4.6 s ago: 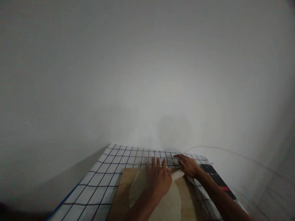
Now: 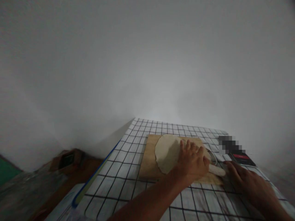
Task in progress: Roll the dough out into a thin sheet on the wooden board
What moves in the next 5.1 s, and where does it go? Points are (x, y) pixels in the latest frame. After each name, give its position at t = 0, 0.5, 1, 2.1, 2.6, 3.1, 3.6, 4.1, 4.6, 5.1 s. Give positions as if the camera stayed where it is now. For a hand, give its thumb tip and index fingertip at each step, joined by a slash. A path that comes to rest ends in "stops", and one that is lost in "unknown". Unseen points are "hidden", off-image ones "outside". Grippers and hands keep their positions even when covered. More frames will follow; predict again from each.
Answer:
pale wooden rolling pin: (210, 168) (212, 177) (212, 161) (210, 162) (201, 145) (200, 147) (206, 158) (187, 135) (186, 137) (193, 141)
left hand: (208, 159)/(203, 149) (212, 170)/(209, 156) (210, 150)/(204, 143) (210, 154)/(205, 144) (199, 138)/(195, 133) (196, 140)/(191, 132) (208, 160)/(204, 146) (181, 133)/(183, 130) (183, 135)/(183, 132) (189, 138)/(189, 135)
right hand: (238, 177)/(229, 166) (238, 192)/(227, 181) (225, 151)/(226, 157) (222, 155)/(222, 162) (210, 133)/(208, 134) (207, 138)/(205, 139) (217, 152)/(212, 154) (196, 128)/(193, 130) (193, 129)/(191, 129) (204, 133)/(203, 136)

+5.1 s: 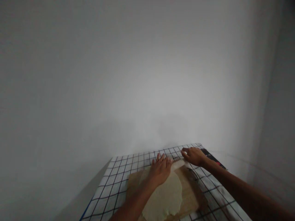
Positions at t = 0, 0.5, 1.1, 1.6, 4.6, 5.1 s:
pale wooden rolling pin: (175, 165) (178, 179) (180, 182) (186, 186) (168, 202) (167, 202)
left hand: (171, 164)/(171, 160) (171, 174)/(170, 165) (170, 172)/(170, 164) (175, 180)/(175, 168) (162, 193)/(170, 173) (162, 195)/(171, 176)
right hand: (182, 153)/(183, 155) (189, 166)/(185, 161) (194, 171)/(192, 171) (198, 178)/(194, 174) unknown

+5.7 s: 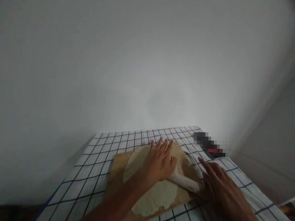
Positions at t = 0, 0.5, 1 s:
pale wooden rolling pin: (179, 180) (180, 188) (178, 187)
left hand: (174, 158)/(173, 142) (173, 166)/(173, 148) (169, 171)/(172, 156)
right hand: (205, 179)/(199, 160) (203, 198)/(197, 177) (199, 186)/(195, 177)

